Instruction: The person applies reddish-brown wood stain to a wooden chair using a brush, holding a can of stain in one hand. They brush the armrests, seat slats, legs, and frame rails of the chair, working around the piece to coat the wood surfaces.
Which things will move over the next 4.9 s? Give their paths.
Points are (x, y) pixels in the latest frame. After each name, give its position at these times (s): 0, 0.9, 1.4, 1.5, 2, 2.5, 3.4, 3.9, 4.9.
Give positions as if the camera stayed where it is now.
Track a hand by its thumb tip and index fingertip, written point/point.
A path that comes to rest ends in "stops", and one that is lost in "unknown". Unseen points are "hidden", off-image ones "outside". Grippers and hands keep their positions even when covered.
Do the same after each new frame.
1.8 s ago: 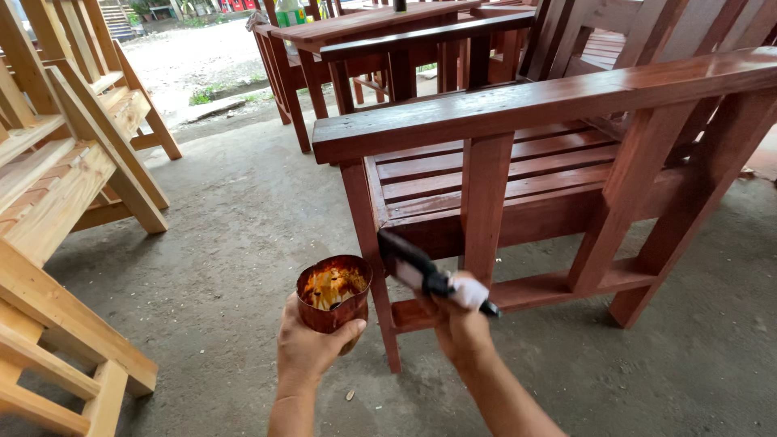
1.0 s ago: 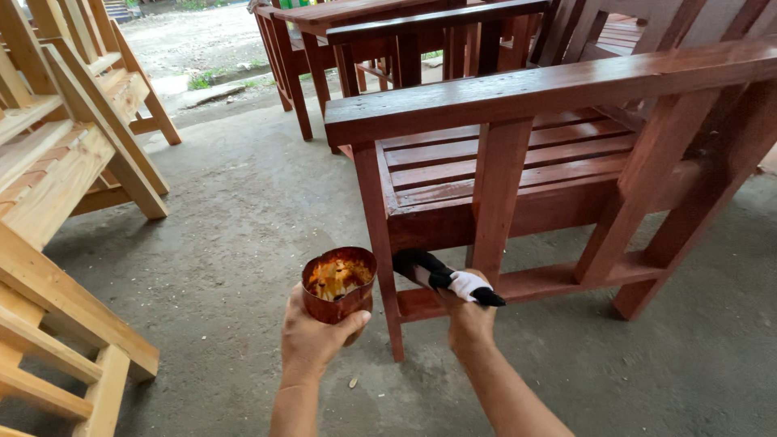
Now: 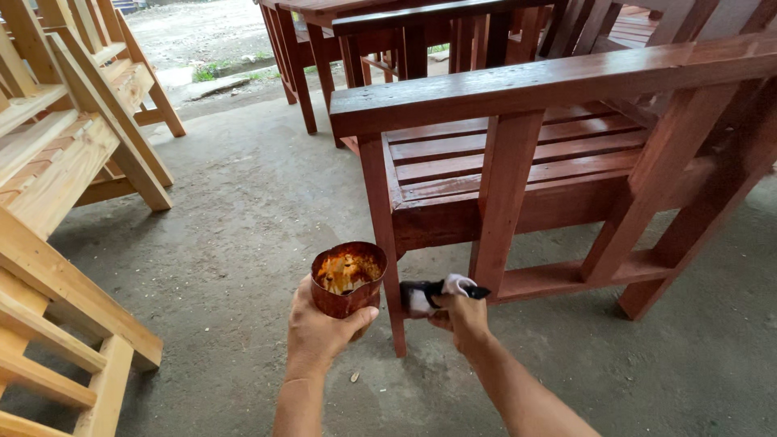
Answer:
small stained metal can: (348, 280) (359, 280) (348, 260) (349, 258) (340, 254) (335, 245) (351, 282) (353, 283) (359, 288)
black paintbrush wrapped with white cloth: (442, 294) (454, 185) (465, 168) (463, 168) (439, 211) (463, 159) (430, 300) (439, 303) (441, 317)
left hand: (375, 310)/(327, 270) (380, 315)/(327, 268) (373, 289)/(316, 247) (370, 292)/(313, 243) (361, 289)/(307, 243) (362, 284)/(303, 238) (378, 312)/(331, 277) (376, 315)/(333, 279) (387, 318)/(344, 279)
right hand: (434, 296)/(436, 290) (445, 188)/(454, 172) (485, 163)/(474, 166) (478, 162)/(472, 165) (428, 215)/(443, 205) (471, 155)/(463, 158) (418, 304)/(432, 285) (439, 318)/(437, 297) (431, 335)/(435, 316)

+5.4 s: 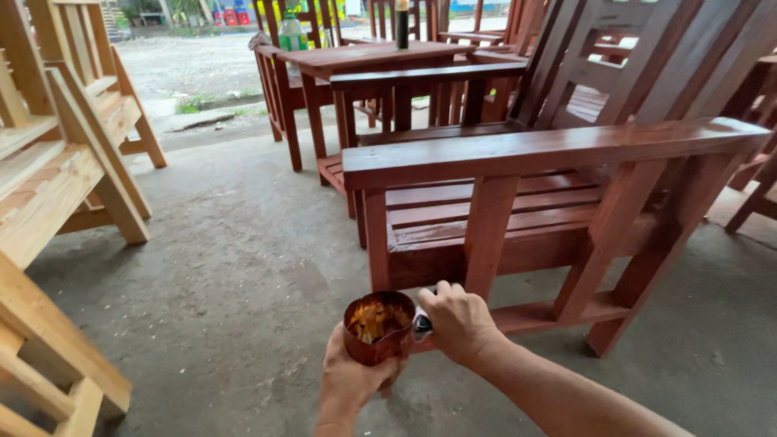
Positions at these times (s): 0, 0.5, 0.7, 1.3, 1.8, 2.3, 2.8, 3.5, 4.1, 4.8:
small stained metal can: (379, 328) (408, 320) (413, 315) (422, 339) (431, 338) (448, 316) (461, 293) (432, 293) (439, 315) (429, 305)
black paintbrush wrapped with white cloth: (422, 318) (410, 257) (432, 233) (445, 295) (460, 349) (477, 322) (557, 260) (533, 285) (519, 373) (521, 305)
left hand: (399, 356)/(366, 319) (433, 346)/(388, 305) (443, 335)/(398, 295) (443, 367)/(393, 319) (469, 372)/(423, 313) (479, 345)/(446, 309) (481, 317)/(451, 274) (456, 320)/(408, 287) (465, 339)/(417, 310) (457, 327)/(401, 296)
right hand: (426, 326)/(430, 305) (418, 258)/(427, 234) (419, 260)/(423, 234) (443, 300)/(434, 275) (463, 360)/(446, 354) (488, 342)/(480, 332) (554, 286)/(560, 275) (537, 303)/(540, 299) (524, 392)/(524, 386) (526, 325)/(521, 309)

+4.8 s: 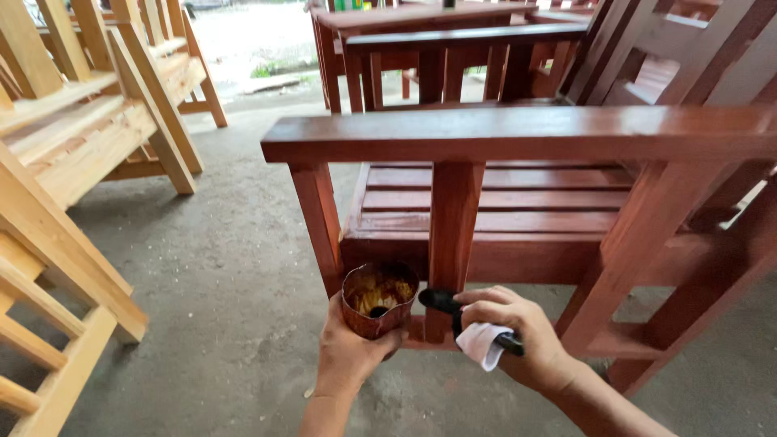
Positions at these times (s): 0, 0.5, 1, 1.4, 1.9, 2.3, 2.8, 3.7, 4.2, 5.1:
small stained metal can: (379, 300) (375, 281) (384, 273) (381, 283) (387, 285) (387, 271) (383, 269) (375, 293) (395, 302) (404, 306)
black paintbrush wrapped with white cloth: (470, 322) (521, 220) (501, 322) (470, 366) (489, 316) (539, 227) (514, 280) (453, 385) (509, 365) (497, 351)
left hand: (402, 330)/(353, 285) (406, 310)/(350, 264) (410, 308)/(364, 265) (405, 316)/(362, 275) (411, 316)/(365, 273) (415, 305)/(365, 257) (411, 299)/(360, 252) (399, 324)/(347, 282) (420, 336)/(378, 294) (429, 343)/(387, 298)
right hand: (472, 346)/(468, 326) (506, 241)/(511, 225) (503, 348)/(497, 333) (477, 387)/(473, 377) (496, 343)/(488, 320) (529, 256)/(530, 228) (511, 322)/(519, 304) (456, 410)/(455, 401) (504, 373)/(514, 363) (492, 355)/(500, 349)

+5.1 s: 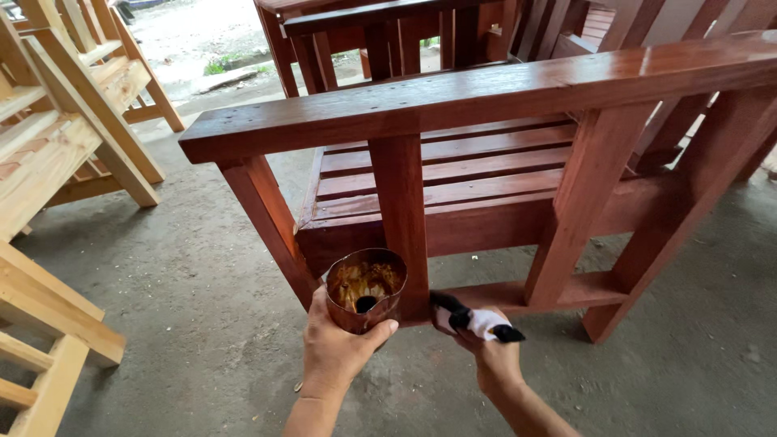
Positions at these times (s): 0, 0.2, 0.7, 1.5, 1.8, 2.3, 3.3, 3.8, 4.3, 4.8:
small stained metal can: (365, 290) (369, 285) (395, 314) (405, 315) (395, 304) (383, 293) (371, 292) (377, 296) stops
black paintbrush wrapped with white cloth: (470, 319) (477, 299) (492, 285) (455, 316) (508, 279) (489, 210) (491, 297) (484, 315) (488, 306) (489, 306)
left hand: (393, 323)/(348, 285) (397, 320)/(348, 279) (414, 347)/(361, 287) (434, 345)/(396, 292) (417, 334)/(375, 288) (407, 325)/(360, 283) (396, 325)/(355, 284) (403, 329)/(361, 288) stops
right hand: (465, 324)/(472, 317) (481, 299)/(482, 298) (486, 292)/(489, 283) (462, 347)/(459, 326) (514, 285)/(514, 276) (489, 211)/(499, 202) (497, 304)/(505, 297) (480, 324)/(489, 312) (481, 307)/(490, 296) (485, 309)/(492, 297)

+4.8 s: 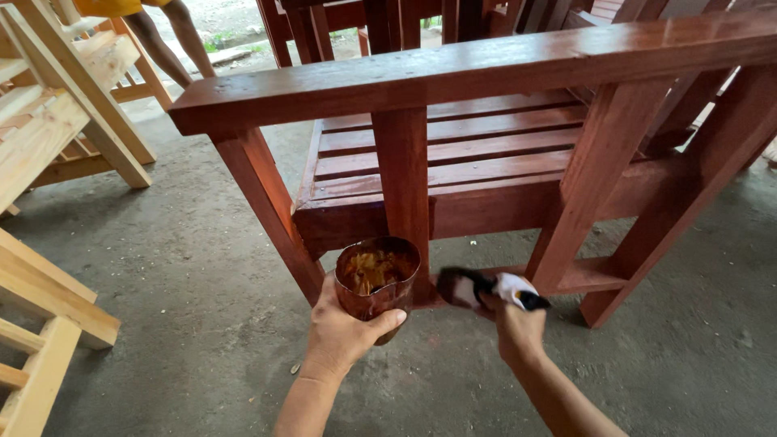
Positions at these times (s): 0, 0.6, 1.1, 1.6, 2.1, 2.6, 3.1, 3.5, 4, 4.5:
small stained metal can: (378, 280) (378, 284) (361, 288) (356, 285) (368, 286) (373, 291) (378, 290) (386, 286) (400, 285) (427, 279)
black paintbrush wrapped with white cloth: (489, 290) (497, 277) (445, 251) (449, 251) (469, 249) (441, 252) (476, 275) (475, 264) (501, 288) (487, 314)
left hand: (402, 314)/(359, 272) (401, 317)/(360, 273) (384, 321)/(345, 274) (379, 320)/(340, 274) (389, 320)/(350, 276) (394, 327)/(351, 281) (400, 326)/(356, 278) (407, 323)/(364, 277) (419, 321)/(376, 275) (450, 318)/(401, 265)
right hand: (486, 293)/(493, 281) (481, 283)/(496, 278) (430, 244)/(428, 246) (439, 252)/(440, 249) (470, 244)/(465, 255) (429, 250)/(422, 248) (468, 281)/(473, 267) (465, 270)/(479, 260) (494, 296)/(500, 285) (475, 334)/(479, 312)

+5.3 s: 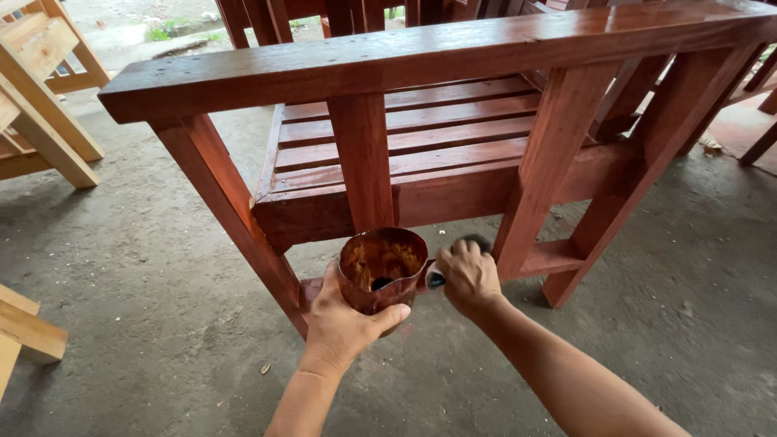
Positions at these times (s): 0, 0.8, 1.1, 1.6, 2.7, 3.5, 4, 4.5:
small stained metal can: (382, 271) (392, 278) (408, 292) (418, 302) (404, 275) (378, 274) (397, 269) (395, 270)
black paintbrush wrapped with white cloth: (452, 265) (478, 271) (495, 248) (449, 310) (467, 219) (457, 245) (525, 244) (500, 277)
left hand: (404, 308)/(358, 259) (418, 316)/(371, 261) (426, 336)/(379, 266) (444, 343)/(402, 270) (419, 317)/(384, 247) (392, 315)/(360, 249) (416, 311)/(377, 239) (414, 313)/(375, 243)
right hand: (449, 274)/(445, 259) (477, 282)/(476, 258) (493, 265)/(490, 248) (453, 325)/(432, 316) (471, 228)/(474, 216) (442, 255)/(456, 242) (507, 258)/(519, 242) (503, 282)/(503, 258)

